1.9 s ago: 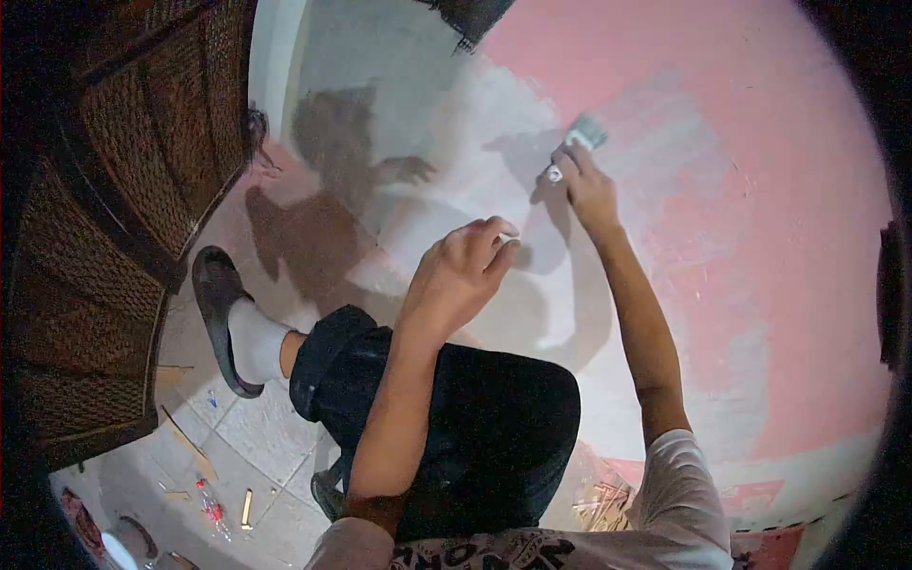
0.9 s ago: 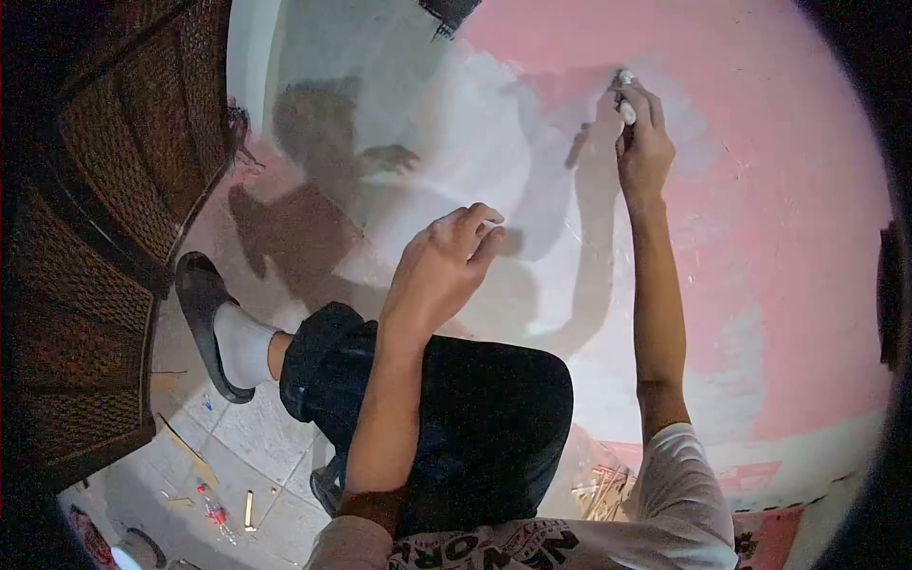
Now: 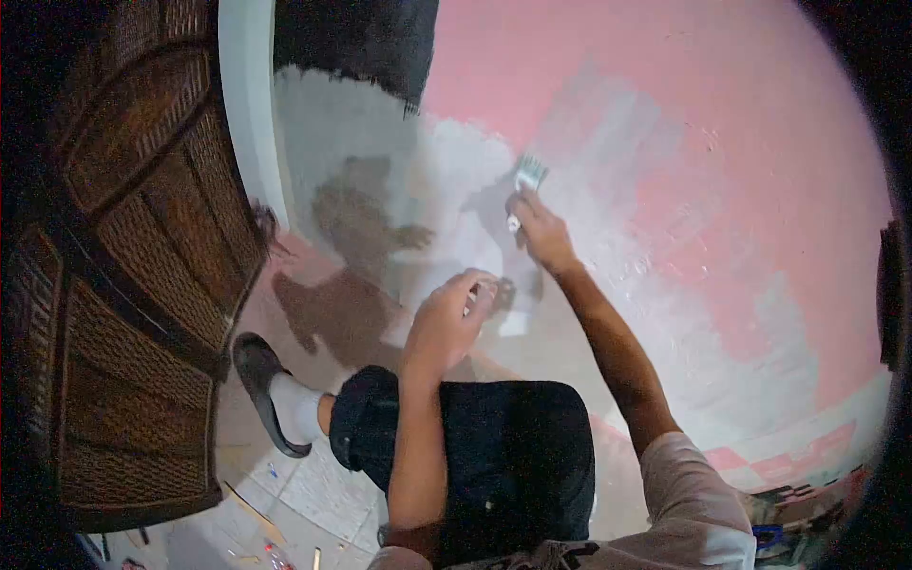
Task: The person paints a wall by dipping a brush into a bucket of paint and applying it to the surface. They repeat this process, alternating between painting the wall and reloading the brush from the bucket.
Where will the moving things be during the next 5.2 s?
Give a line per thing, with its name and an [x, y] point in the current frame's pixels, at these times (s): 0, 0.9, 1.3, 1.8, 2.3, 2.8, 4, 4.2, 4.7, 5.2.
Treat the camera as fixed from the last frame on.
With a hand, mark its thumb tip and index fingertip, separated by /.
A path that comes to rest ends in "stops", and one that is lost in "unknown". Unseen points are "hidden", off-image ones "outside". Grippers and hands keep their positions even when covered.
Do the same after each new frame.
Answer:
paintbrush: [524, 185] [564, 494] [561, 493] [562, 492] [579, 493] [554, 489] [536, 496] [533, 496] [550, 511] [559, 503]
left hand: [490, 291]/[488, 282] [453, 286]/[430, 256] [314, 507]/[310, 496] [332, 557]/[331, 550] [278, 464]/[278, 467] [234, 376]/[236, 372] [447, 291]/[443, 272] [555, 304]/[547, 297] [642, 413]/[641, 417] [638, 394]/[633, 402]
right hand: [514, 220]/[513, 202] [580, 507]/[575, 503] [554, 504]/[554, 498] [547, 502]/[545, 495] [556, 504]/[559, 502] [526, 492]/[534, 490] [533, 507]/[535, 504] [530, 507]/[533, 504] [549, 516]/[549, 517] [565, 503]/[560, 504]

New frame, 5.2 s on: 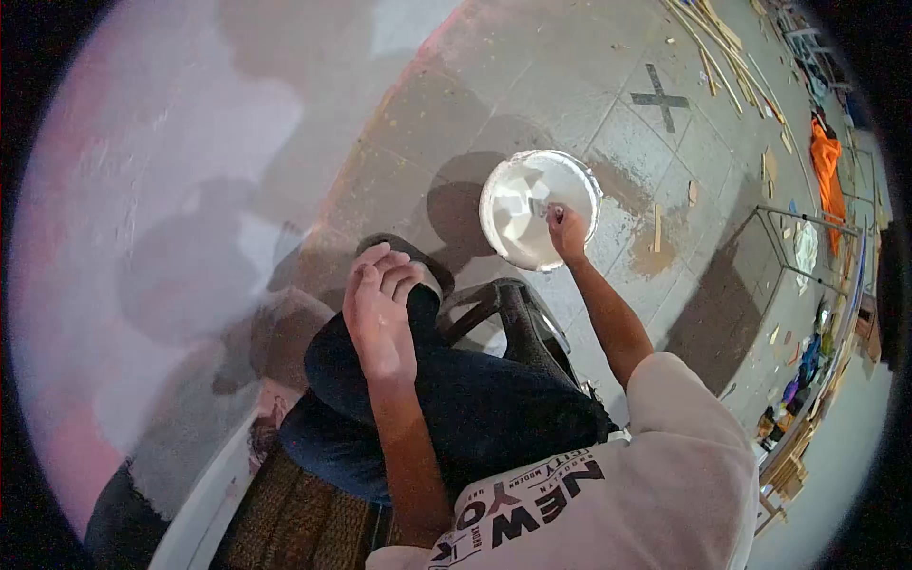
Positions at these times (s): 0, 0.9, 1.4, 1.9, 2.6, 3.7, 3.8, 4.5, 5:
paintbrush: [549, 212] [548, 220] [541, 212] [538, 215] [538, 205] [547, 210] [551, 206] [538, 227] [584, 216]
left hand: [364, 273]/[383, 249] [346, 278]/[363, 241] [344, 276]/[363, 241] [408, 154]/[421, 144] [489, 260]/[508, 275] [513, 255]/[521, 258] [519, 259]/[521, 258] [513, 255]/[518, 256] [465, 243]/[450, 263]
right hand: [551, 208]/[551, 207] [547, 214]/[551, 221] [564, 206]/[557, 217] [545, 222]/[542, 224] [539, 197]/[542, 197] [551, 197]/[554, 197] [555, 196]/[555, 195] [537, 209]/[537, 211] [617, 215]/[609, 214]

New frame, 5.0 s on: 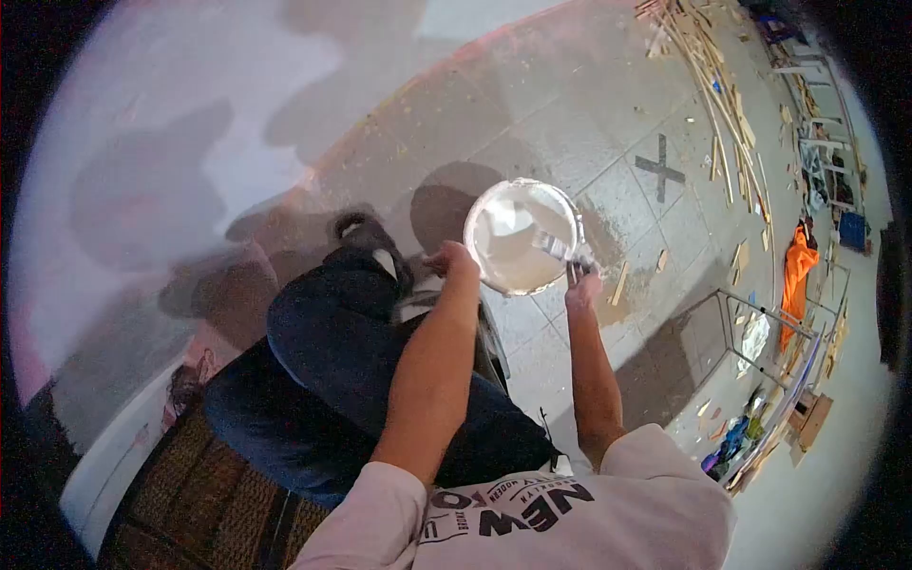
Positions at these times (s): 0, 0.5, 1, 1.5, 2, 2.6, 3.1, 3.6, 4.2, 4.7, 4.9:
paintbrush: [561, 252] [542, 163] [66, 441] hidden hidden hidden [82, 400] [70, 414] [72, 410] [55, 398] [52, 408]
left hand: [443, 244]/[423, 258] [156, 351]/[147, 276] [157, 407]/[155, 397] [136, 438]/[128, 422] [136, 437]/[129, 415] [140, 442]/[133, 418] [142, 449]/[135, 425] [138, 437]/[130, 417] [141, 445]/[133, 420] stops
right hand: [593, 261]/[585, 257] [570, 206]/[560, 196] unknown

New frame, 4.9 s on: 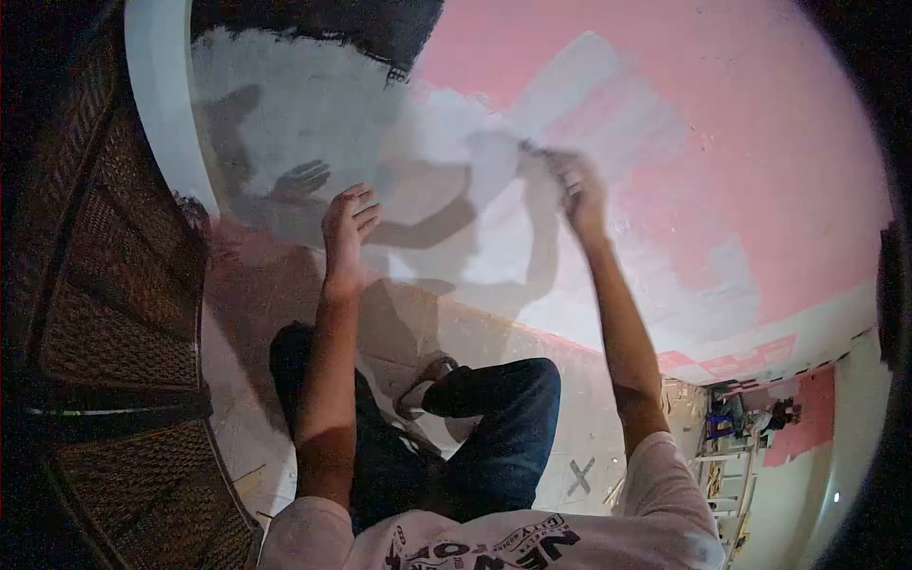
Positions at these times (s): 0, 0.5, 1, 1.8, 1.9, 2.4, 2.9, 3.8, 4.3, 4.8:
paintbrush: [556, 167] [531, 184] [549, 153] [608, 136] [651, 118] [519, 199] [522, 86] [562, 6] [502, 99] [474, 144]
right hand: [570, 175]/[559, 158] [552, 192]/[542, 183] [566, 177]/[560, 164] [616, 144]/[607, 130] [651, 131]/[646, 113] [538, 214]/[522, 198] [532, 120]/[516, 100] [580, 28]/outside [520, 100]/[506, 89] [495, 155]/[478, 134]

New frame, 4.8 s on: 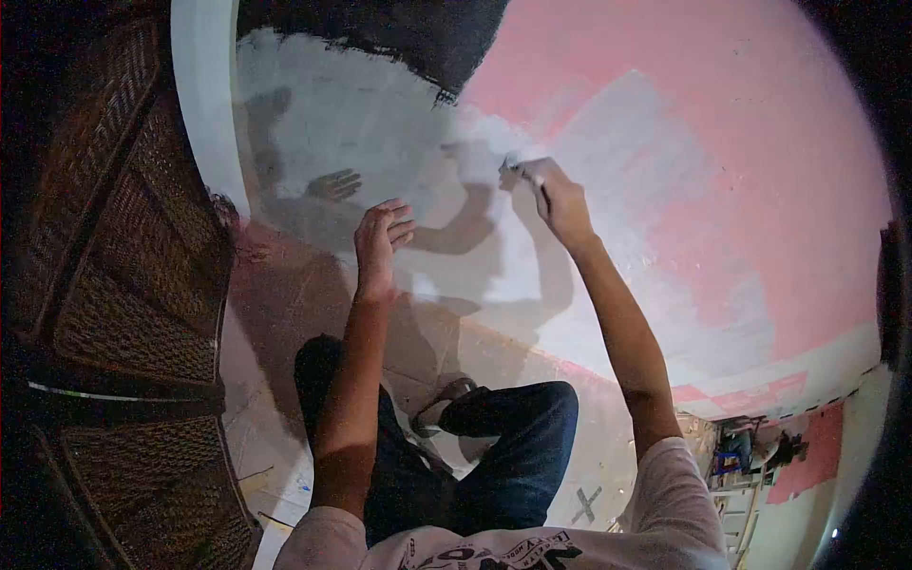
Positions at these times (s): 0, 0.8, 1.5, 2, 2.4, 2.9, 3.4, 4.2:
paintbrush: [524, 172] [635, 121] [582, 132] [543, 170] [641, 98] [636, 107] [586, 135] [645, 104]
right hand: [543, 185]/[529, 164] [647, 133]/[653, 128] [587, 171]/[596, 148] [558, 188]/[556, 174] [633, 124]/[636, 104] [620, 143]/[630, 121] [582, 172]/[593, 150] [642, 116]/[629, 110]

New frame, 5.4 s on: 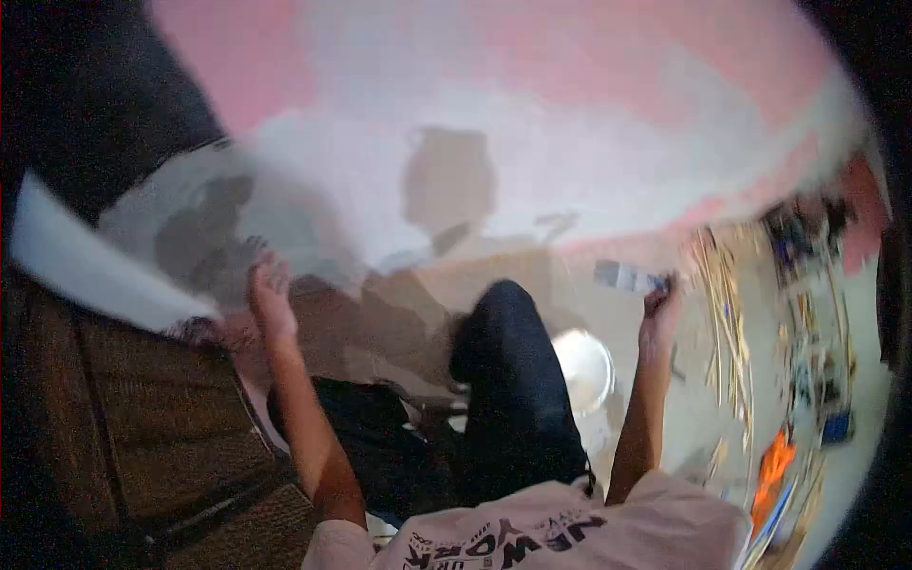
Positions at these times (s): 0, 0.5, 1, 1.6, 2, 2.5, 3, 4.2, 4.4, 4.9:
paintbrush: [633, 279] [594, 353] [561, 367] [578, 377] [587, 380] [578, 389] [570, 391] [513, 48] [361, 40] [242, 34]
left hand: [261, 268]/[265, 254] [365, 231]/[365, 223] [379, 226]/[378, 216] [429, 222]/[420, 212] [450, 217]/[445, 209] [437, 219]/[429, 208] [418, 210]/[413, 198] [284, 265]/[287, 258] [274, 263]/[278, 255] [281, 245]/[286, 237]
right hand: [674, 274]/[664, 275] [601, 349]/[596, 355] [566, 365]/[563, 371] [602, 386]/[588, 386] [605, 397]/[593, 394] [577, 395]/[577, 393] [574, 397]/[574, 399] [554, 74]/[537, 71] [396, 12]/[381, 16] [251, 34]/[221, 30]

